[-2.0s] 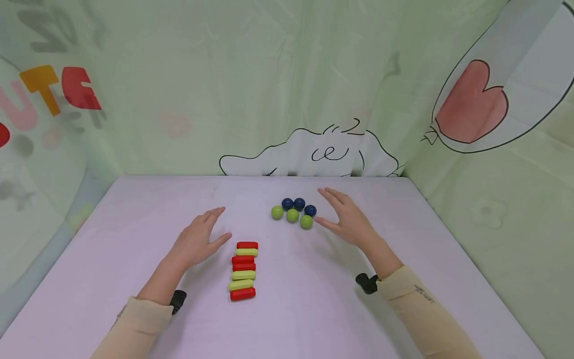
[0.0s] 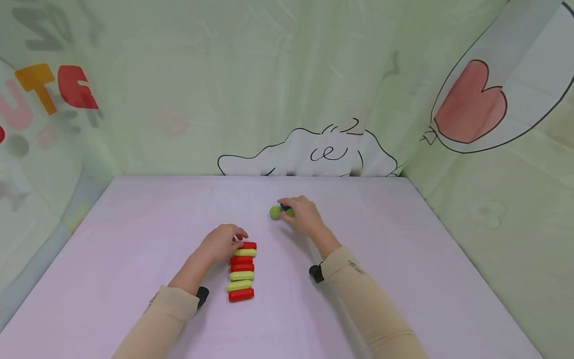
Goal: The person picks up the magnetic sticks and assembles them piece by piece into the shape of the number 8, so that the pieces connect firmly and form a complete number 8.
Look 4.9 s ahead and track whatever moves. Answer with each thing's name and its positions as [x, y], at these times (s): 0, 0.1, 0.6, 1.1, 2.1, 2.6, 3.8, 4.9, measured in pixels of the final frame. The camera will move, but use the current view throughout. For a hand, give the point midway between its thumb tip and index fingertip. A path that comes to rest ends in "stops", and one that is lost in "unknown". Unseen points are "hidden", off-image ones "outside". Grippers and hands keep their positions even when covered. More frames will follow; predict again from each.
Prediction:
red magnetic stick: [248, 245] [248, 245] [247, 245] [247, 245] [252, 242] [258, 241] [267, 238] [270, 240]
green magnetic ball: [275, 212] [275, 212] [275, 213] [276, 213] [276, 216] [275, 222] [275, 227] [279, 230]
left hand: [259, 242] [259, 242] [258, 243] [258, 243] [263, 242] [268, 242] [280, 241] [282, 243]
right hand: [291, 208] [290, 210] [287, 212] [288, 212] [288, 215] [287, 220] [288, 226] [291, 228]

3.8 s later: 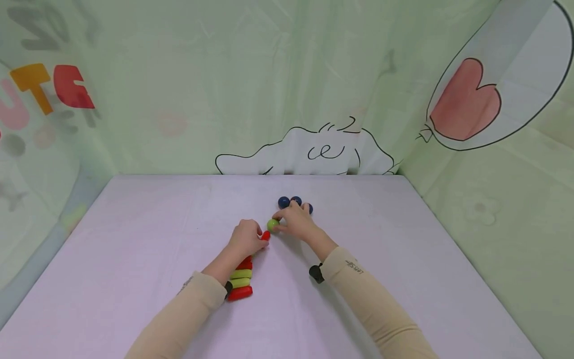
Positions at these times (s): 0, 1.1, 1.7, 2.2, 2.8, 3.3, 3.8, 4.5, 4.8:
red magnetic stick: [265, 236] [268, 238] [269, 238] [268, 238] [271, 237] [273, 237] [274, 239] stops
green magnetic ball: [273, 225] [277, 228] [280, 231] [283, 233] [287, 235] [289, 236] stops
left hand: [278, 239] [280, 241] [278, 239] [277, 238] [278, 235] [276, 222] [285, 214] [299, 211] [302, 213]
right hand: [286, 224] [289, 226] [292, 231] [294, 234] [298, 236] [300, 237] stops

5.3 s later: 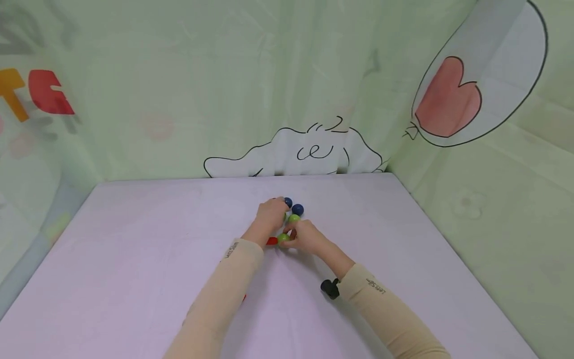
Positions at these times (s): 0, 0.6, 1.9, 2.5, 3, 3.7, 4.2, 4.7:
red magnetic stick: [271, 241] [267, 241] [268, 240] [268, 236] [266, 234] [265, 234] [266, 230] [267, 229]
green magnetic ball: [283, 239] [283, 240] [284, 239] [285, 236] [282, 233] [281, 232] [282, 229] [282, 227]
green magnetic ball: [285, 217] [274, 218] [247, 233] [246, 236] [247, 236] [248, 234] [250, 232] [249, 229]
left hand: [297, 215] [287, 215] [262, 233] [259, 235] [261, 235] [262, 233] [264, 231] [264, 229]
right hand: [296, 240] [295, 240] [296, 238] [297, 234] [295, 232] [293, 231] [294, 227] [294, 225]

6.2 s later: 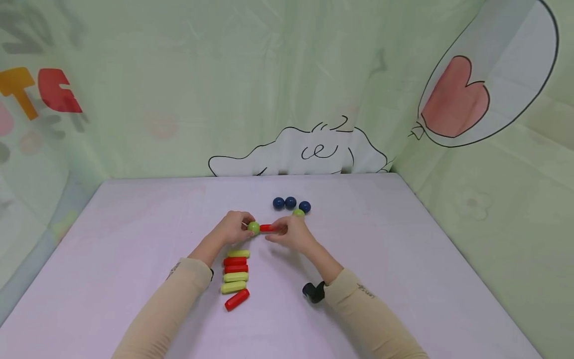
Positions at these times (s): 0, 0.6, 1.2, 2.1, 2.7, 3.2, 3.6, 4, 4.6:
yellow magnetic stick: [238, 254] [238, 254] [238, 254] [237, 254] [243, 251] [252, 250] [258, 249] [260, 250] [262, 244]
right hand: [282, 233] [265, 242] [257, 250] [256, 251] [262, 252] [270, 251] [275, 253] [278, 252] [278, 247]

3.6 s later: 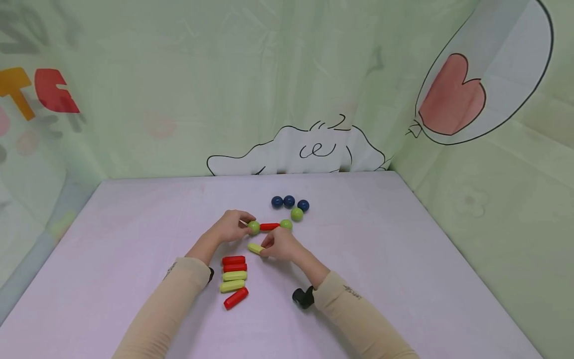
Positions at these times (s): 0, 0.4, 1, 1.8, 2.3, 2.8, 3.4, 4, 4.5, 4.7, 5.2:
right hand: [274, 251] [276, 251] [277, 246] [272, 245] [267, 247] [269, 246] [272, 244] [279, 245] [295, 240] [300, 238] [312, 225]

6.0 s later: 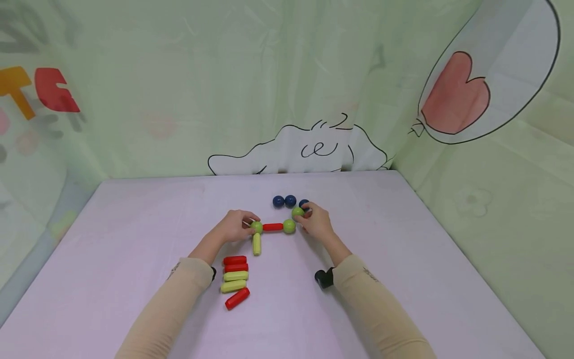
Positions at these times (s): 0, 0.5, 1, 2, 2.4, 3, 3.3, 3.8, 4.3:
green magnetic ball: [298, 213] [297, 214] [299, 218] [301, 230] [296, 236] [291, 240] [287, 243] [281, 246] [273, 250]
left hand: [271, 226] [272, 227] [271, 227] [272, 223] [272, 221] [268, 240] stops
right hand: [311, 212] [311, 214] [313, 217] [314, 228] [310, 234] [304, 239] [301, 241] [294, 244] [287, 249]

